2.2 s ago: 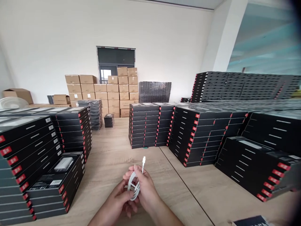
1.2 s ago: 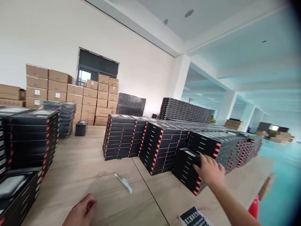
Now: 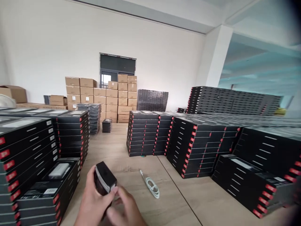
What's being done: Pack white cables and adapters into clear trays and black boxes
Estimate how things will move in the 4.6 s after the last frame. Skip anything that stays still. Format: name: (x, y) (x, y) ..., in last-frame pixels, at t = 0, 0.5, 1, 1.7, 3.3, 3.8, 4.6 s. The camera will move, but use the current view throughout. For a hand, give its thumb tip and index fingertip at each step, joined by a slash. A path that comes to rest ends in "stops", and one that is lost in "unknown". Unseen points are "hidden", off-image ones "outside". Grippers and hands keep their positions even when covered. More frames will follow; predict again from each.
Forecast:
coiled white cable: (152, 186) (152, 186) (152, 186) (152, 186) (152, 186) (148, 185) (140, 182)
black retail box with window: (105, 180) (110, 201) (105, 197) (86, 202) (82, 208) stops
clear tray with white adapter: hidden hidden hidden (137, 197) (124, 218) (128, 197) (117, 182)
left hand: (112, 184)/(98, 165) (112, 211)/(125, 180) (113, 199)/(122, 174) (105, 189)/(104, 169) (118, 201)/(123, 182) (125, 193)/(126, 192) (118, 182)/(117, 176)
right hand: (109, 206)/(108, 185) (128, 198)/(121, 187) (128, 185)/(122, 187) (139, 171)/(138, 174) unknown

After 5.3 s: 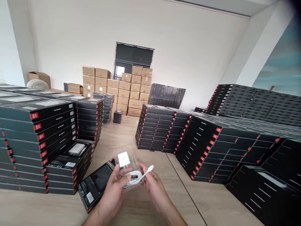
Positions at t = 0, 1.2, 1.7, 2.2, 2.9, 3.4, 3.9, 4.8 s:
coiled white cable: (134, 178) (129, 183) (134, 187) (134, 194) (126, 191) (129, 191) (127, 190) (137, 171)
clear tray with white adapter: (128, 169) (124, 173) (129, 176) (130, 180) (125, 179) (126, 179) (125, 177) (143, 167)
left hand: (131, 174)/(128, 167) (126, 171)/(124, 159) (132, 175)/(130, 163) (137, 181)/(135, 166) (129, 181)/(128, 163) (127, 182)/(126, 165) (125, 182)/(127, 165) (115, 183)/(114, 166)
right hand: (145, 168)/(138, 163) (142, 173)/(139, 168) (141, 172)/(138, 165) (140, 173)/(135, 166) (136, 183)/(130, 165) (139, 178)/(131, 164) (137, 175)/(133, 161) (157, 165)/(157, 160)

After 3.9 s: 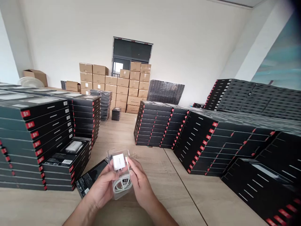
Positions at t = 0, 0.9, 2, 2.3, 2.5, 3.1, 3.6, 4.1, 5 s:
coiled white cable: (122, 184) (133, 165) (131, 182) (146, 174) (150, 170) (140, 184) (143, 177) (142, 183) (140, 175)
black retail box with window: (91, 180) (98, 180) (120, 180) (136, 181) (137, 180) (135, 178) (135, 177) (134, 181) (132, 176)
clear tray with white adapter: (121, 172) (139, 162) (143, 172) (141, 165) (145, 163) (135, 180) (135, 177) (134, 182) (133, 174)
left hand: (120, 177)/(123, 160) (113, 178)/(111, 162) (127, 189)/(133, 157) (136, 185)/(122, 153) (130, 176)/(122, 152) (127, 173)/(130, 158) (126, 170)/(129, 164) (125, 170)/(132, 166) (126, 167)/(127, 155)
right hand: (133, 170)/(129, 156) (153, 159)/(154, 155) (144, 180)/(141, 168) (156, 158)/(149, 155) (155, 159)/(149, 156) (153, 158)/(149, 153) (148, 167)/(147, 162) (145, 170)/(141, 168) (145, 171)/(141, 155)

